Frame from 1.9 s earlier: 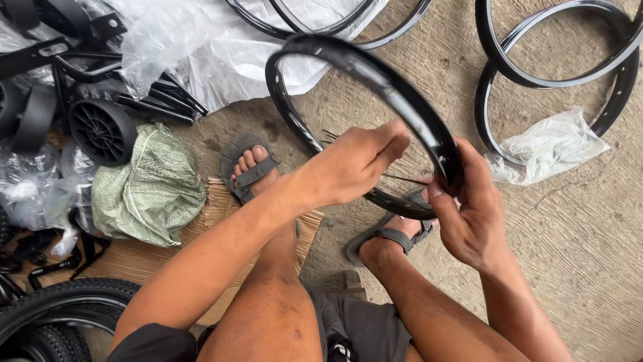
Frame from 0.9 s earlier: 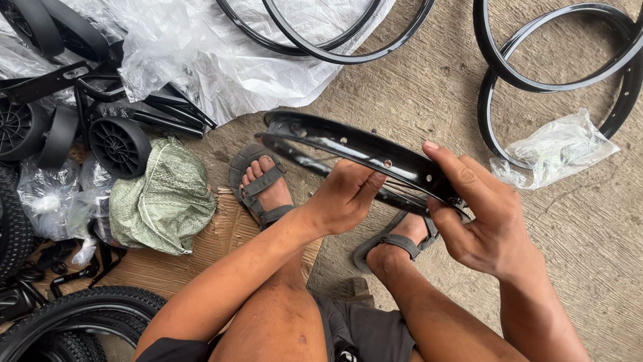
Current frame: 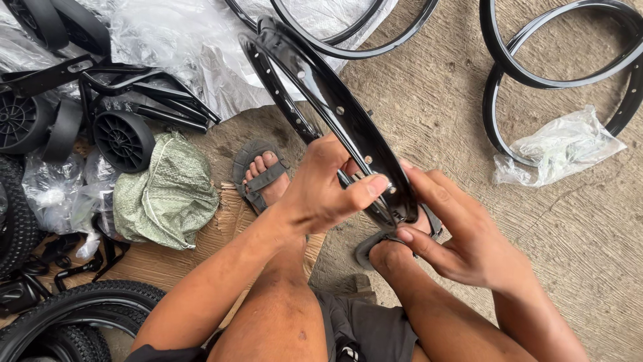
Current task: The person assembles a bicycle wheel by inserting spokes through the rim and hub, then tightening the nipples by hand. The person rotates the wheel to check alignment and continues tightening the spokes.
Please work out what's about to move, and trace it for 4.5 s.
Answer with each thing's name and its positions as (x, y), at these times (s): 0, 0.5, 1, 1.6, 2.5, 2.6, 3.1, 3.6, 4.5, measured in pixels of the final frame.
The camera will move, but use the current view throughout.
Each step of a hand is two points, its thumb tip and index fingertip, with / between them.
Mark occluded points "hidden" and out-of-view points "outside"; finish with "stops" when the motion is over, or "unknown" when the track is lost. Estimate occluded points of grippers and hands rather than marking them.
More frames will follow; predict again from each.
black bicycle wheel rim with hub and spokes: (332, 123) (292, 141) (317, 148) (346, 144) (351, 141) (350, 141) (352, 140) (365, 139) (365, 141)
small silver spoke nipple: hidden hidden hidden (404, 191) hidden hidden hidden (431, 180) (431, 182)
left hand: (378, 186)/(360, 182) (309, 176)/(303, 178) (345, 210)/(339, 187) (405, 211)/(400, 186) (428, 216)/(383, 198) (426, 215)/(382, 196) (414, 199)/(410, 175) (413, 190)/(416, 179) (420, 193)/(424, 178)
right hand: (406, 235)/(411, 166) (344, 187)/(334, 178) (344, 188)/(342, 183) (414, 205)/(417, 195) (418, 198)/(416, 187) (418, 197)/(417, 185) (431, 186)/(428, 181) (442, 184)/(441, 181) (446, 185)/(444, 181)

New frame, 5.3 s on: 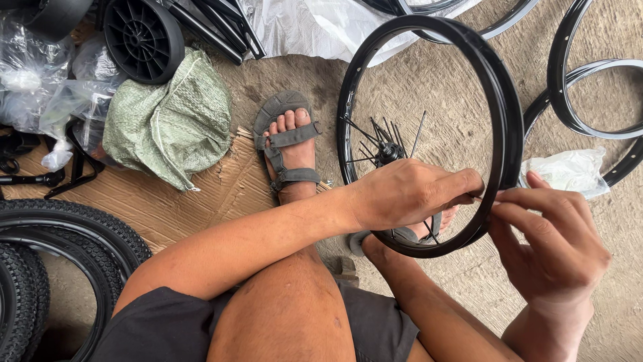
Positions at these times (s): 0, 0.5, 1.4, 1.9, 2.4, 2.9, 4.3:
black bicycle wheel rim with hub and spokes: (429, 136) (426, 134) (428, 132) (423, 116) (423, 123) (437, 174) (387, 178)
left hand: (459, 208)/(471, 187) (453, 204)/(477, 183) (467, 206)/(483, 190) (474, 170)/(485, 154) (459, 99)/(512, 88) (458, 118)/(453, 110) (352, 119)/(354, 96)
right hand: (485, 207)/(494, 200) (487, 206)/(497, 194) (509, 197)/(530, 171) (462, 197)/(483, 167) (477, 170)/(483, 153) (501, 166)/(492, 143) (388, 152)/(385, 128)

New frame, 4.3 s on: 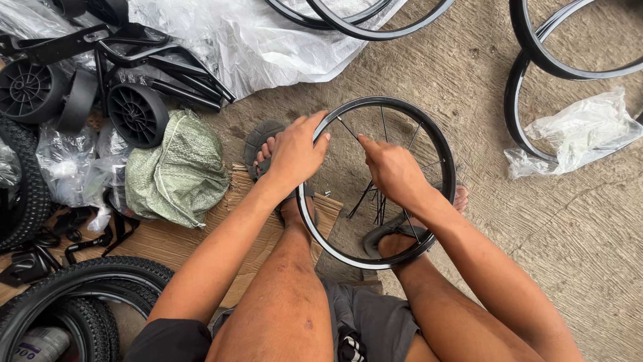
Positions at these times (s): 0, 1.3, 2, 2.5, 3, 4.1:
left hand: (327, 135)/(324, 114) (342, 115)/(342, 113) (339, 118)/(331, 112) (340, 123)/(329, 119) (340, 115)/(332, 115) (336, 117)/(329, 118)
right hand: (370, 157)/(361, 135) (367, 153)/(355, 134) (371, 151)/(350, 126) (373, 153)/(349, 133) (377, 151)/(357, 133) (376, 153)/(356, 130)

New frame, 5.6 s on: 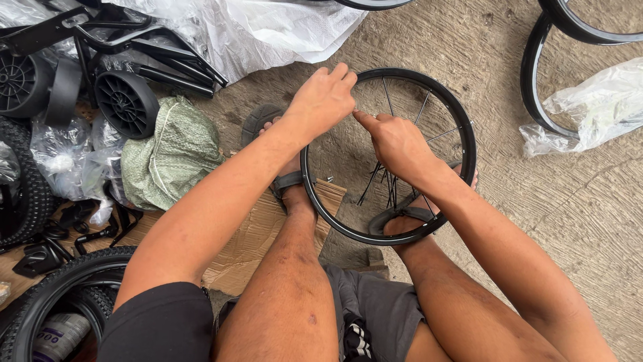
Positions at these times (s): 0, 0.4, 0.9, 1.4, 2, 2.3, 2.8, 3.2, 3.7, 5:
black bicycle wheel rim with hub and spokes: (388, 157) (388, 155) (388, 155) (389, 156) (390, 155) (391, 155) (391, 156) (393, 155) (398, 153) (400, 151)
small silver spoke nipple: hidden hidden (340, 74) (339, 79) (338, 86) (332, 86) (331, 92) (334, 91) hidden (354, 87)
left hand: (333, 103)/(333, 99) (333, 96)/(335, 93) (324, 76)/(332, 68) (336, 72)/(345, 64) (337, 79)/(334, 76) (333, 86)/(333, 84) (334, 94)/(334, 91) (336, 92)/(338, 88) (338, 86)/(345, 83) (356, 80)/(349, 82)
right hand: (381, 134)/(357, 110) (380, 132)/(357, 110) (380, 132)/(357, 110) (381, 133)/(359, 109) (377, 131)/(358, 108) (379, 129)/(359, 107) (378, 130)/(360, 108) (379, 129)/(360, 107) (379, 129)/(363, 106) (386, 129)/(371, 103)

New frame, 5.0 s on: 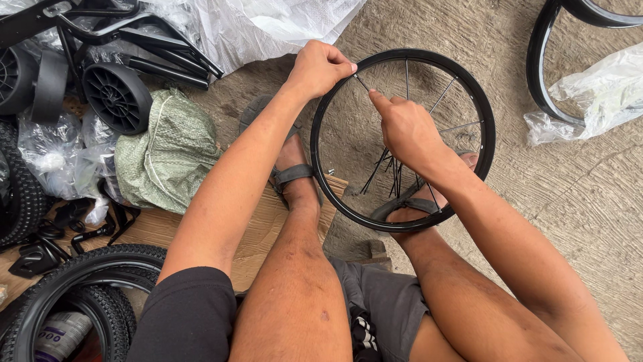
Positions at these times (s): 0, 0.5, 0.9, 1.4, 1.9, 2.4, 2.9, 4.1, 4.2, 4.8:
small silver spoke nipple: (355, 73) (355, 71) (356, 72) (354, 73) (353, 69) (354, 56) (355, 42) (345, 62) (346, 44) hidden
left hand: (357, 66)/(350, 68) (358, 64)/(351, 68) (357, 66)/(352, 66) (356, 66)/(348, 70) (353, 64)/(344, 67) (352, 79)/(359, 69) (335, 56)/(349, 36) (341, 67)/(340, 75) (341, 67)/(340, 73) (357, 19)/(361, 10)

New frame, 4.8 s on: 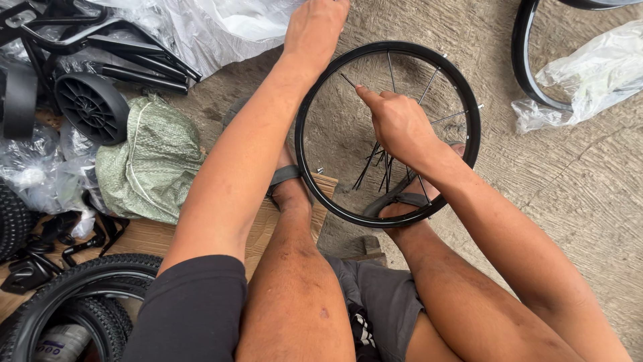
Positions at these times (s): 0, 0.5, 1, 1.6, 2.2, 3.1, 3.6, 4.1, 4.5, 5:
small silver spoke nipple: hidden hidden (333, 56) (333, 57) (333, 59) (346, 58) (354, 58) stops
left hand: (336, 12)/(339, 3) (327, 59)/(328, 54) (326, 65)/(330, 50) (329, 54)/(333, 49) (335, 59)/(332, 55) (349, 52)/(347, 49) stops
right hand: (378, 109)/(359, 85) (379, 110)/(359, 85) (377, 111)/(357, 86) (377, 107)/(359, 84) (376, 110)/(358, 86) (382, 106)/(369, 78) stops

